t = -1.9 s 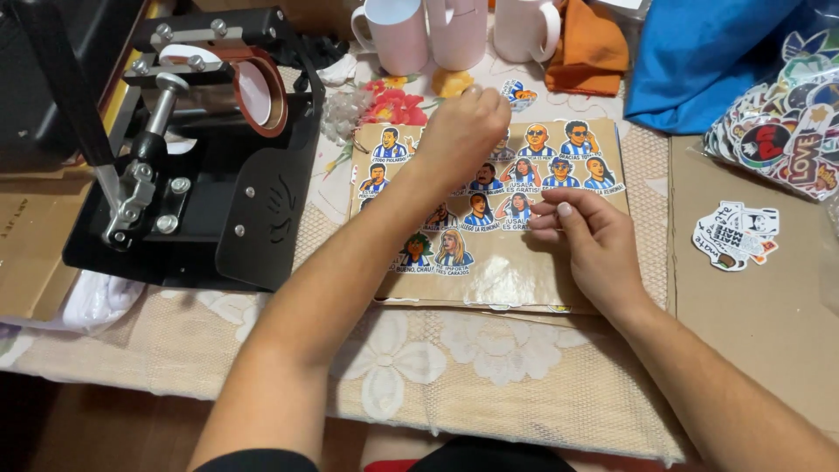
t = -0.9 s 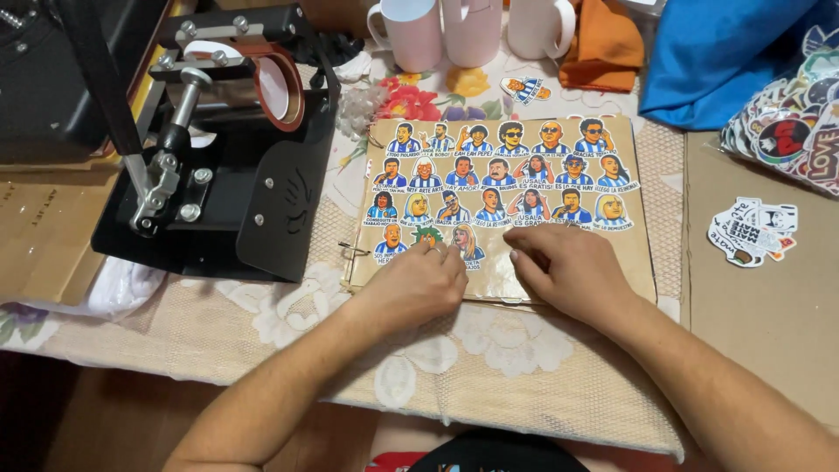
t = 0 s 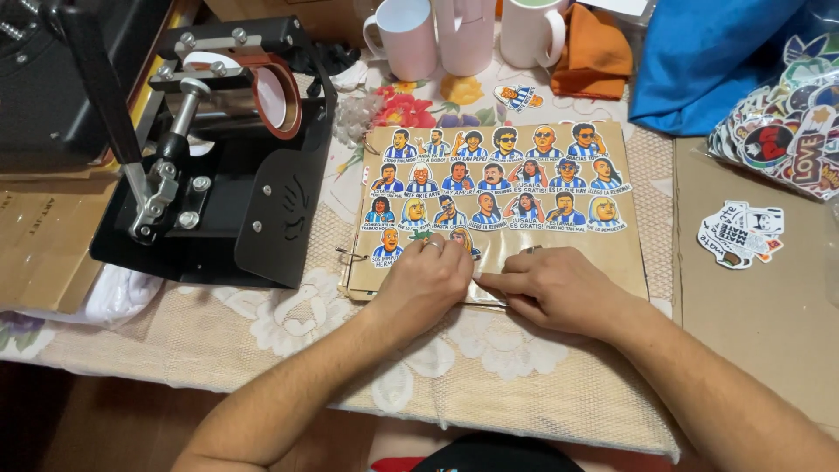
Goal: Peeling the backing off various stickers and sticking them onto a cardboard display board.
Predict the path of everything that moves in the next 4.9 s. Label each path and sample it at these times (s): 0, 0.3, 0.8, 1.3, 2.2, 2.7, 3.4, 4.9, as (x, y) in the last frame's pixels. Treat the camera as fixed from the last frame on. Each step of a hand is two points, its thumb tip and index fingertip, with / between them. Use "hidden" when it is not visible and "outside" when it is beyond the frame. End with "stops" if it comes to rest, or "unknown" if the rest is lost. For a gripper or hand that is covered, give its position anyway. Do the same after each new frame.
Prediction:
long-haired woman sticker: (461, 244) (448, 215) (500, 235) (504, 254) (504, 260) (500, 268) (499, 270) hidden
left hand: (454, 261)/(454, 259) (441, 217)/(439, 222) (500, 254)/(497, 242) (498, 261)/(507, 252) (495, 269)/(510, 265) (491, 264)/(506, 250) (488, 265)/(505, 249) (466, 106)/(482, 108)
right hand: (506, 296)/(484, 286) (504, 291)/(484, 283) (519, 247)/(516, 237) (515, 260)/(508, 258) (511, 270)/(503, 263) (509, 266)/(504, 267) (516, 263)/(511, 265) (598, 189)/(593, 231)

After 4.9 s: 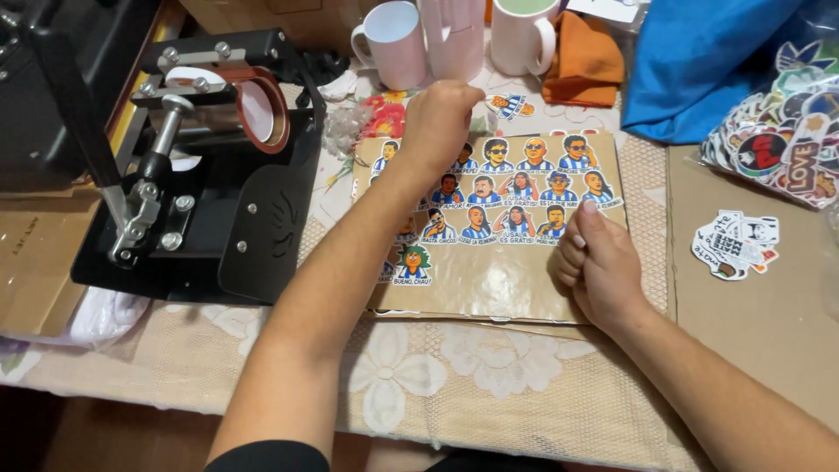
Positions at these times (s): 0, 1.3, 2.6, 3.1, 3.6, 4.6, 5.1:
green-haired character sticker: (413, 264) (413, 264) (496, 253) (483, 269) (486, 275) (487, 261) (477, 255)
left hand: (453, 116)/(469, 118) (410, 243)/(416, 246) (460, 250)/(473, 239) (475, 259)/(487, 250) (475, 272)/(488, 260) (476, 264)/(486, 248) (466, 254)/(475, 238)
right hand: (586, 202)/(582, 245) (465, 300)/(458, 270) (516, 242)/(508, 267) (507, 266)/(493, 263) (484, 299)/(482, 288) (482, 277)/(500, 272) (508, 252)/(493, 258)

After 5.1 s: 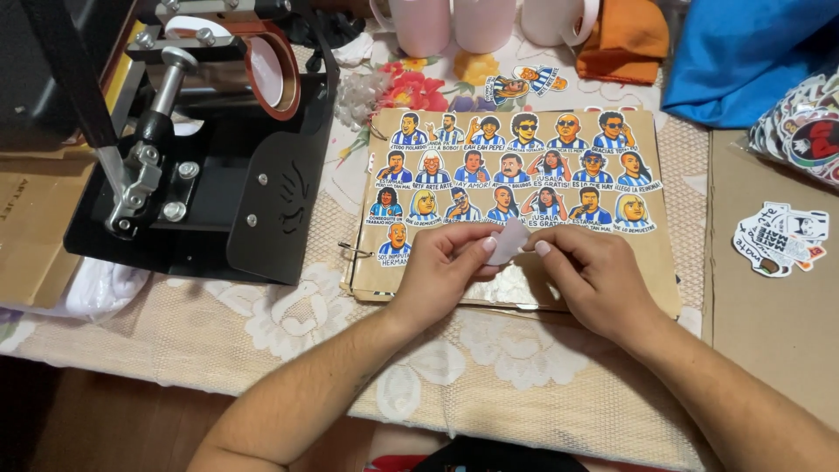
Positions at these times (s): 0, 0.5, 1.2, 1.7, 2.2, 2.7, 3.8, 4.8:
green-haired character sticker: (509, 241) (511, 173) (513, 81) stops
bald man sticker: (395, 244) (395, 244) (395, 244) (395, 244) (395, 244) (407, 248) (410, 216) (519, 232)
left hand: (495, 240)/(504, 222) (497, 101)/(517, 86) (399, 237)/(401, 244) (393, 266)/(389, 265) (392, 264)/(382, 267) (412, 263)/(393, 257) (387, 218)/(390, 221) (514, 250)/(529, 246)
right hand: (542, 240)/(524, 245) (567, 231)/(541, 225) (568, 249)/(547, 262) (509, 292)/(487, 276) (506, 294)/(486, 282) (507, 293)/(485, 282) (508, 290)/(487, 277) (531, 249)/(536, 229)

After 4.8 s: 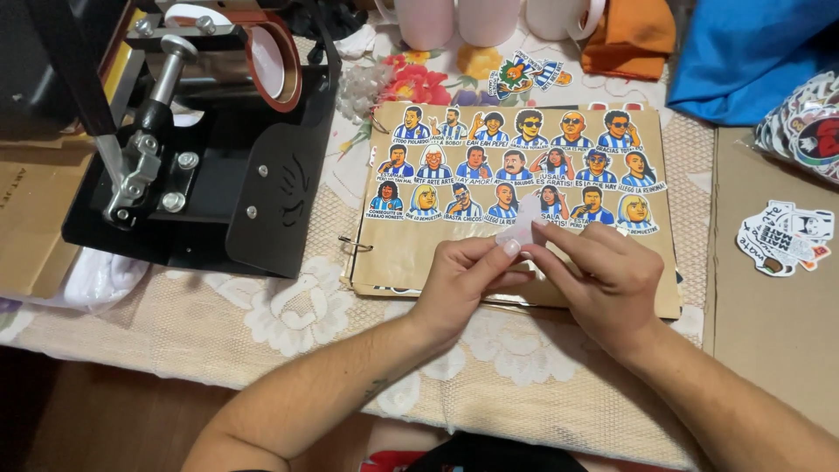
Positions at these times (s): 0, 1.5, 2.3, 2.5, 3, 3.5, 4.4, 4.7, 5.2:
bald man sticker: (520, 228) (526, 239) (526, 236) (511, 258) (512, 267) (494, 192) (554, 67) stops
blond character sticker: (636, 214) (636, 214) (636, 214) (636, 214) (636, 214) (636, 214) (636, 214) (633, 197) (628, 166)
left hand: (515, 246)/(530, 243) (524, 247)/(541, 245) (518, 242)/(536, 240) (509, 237)/(519, 255) (508, 236)/(520, 254) (491, 185)/(506, 172) (587, 125)/(595, 125) (629, 235)/(612, 235) (643, 223)/(625, 229)
right hand: (532, 246)/(538, 226) (540, 232)/(538, 232) (533, 249)/(529, 244) (530, 264)/(519, 269) (530, 275)/(520, 281) (541, 287)/(540, 281) (508, 307)/(524, 312) (499, 295)/(525, 305) (503, 298)/(514, 300)

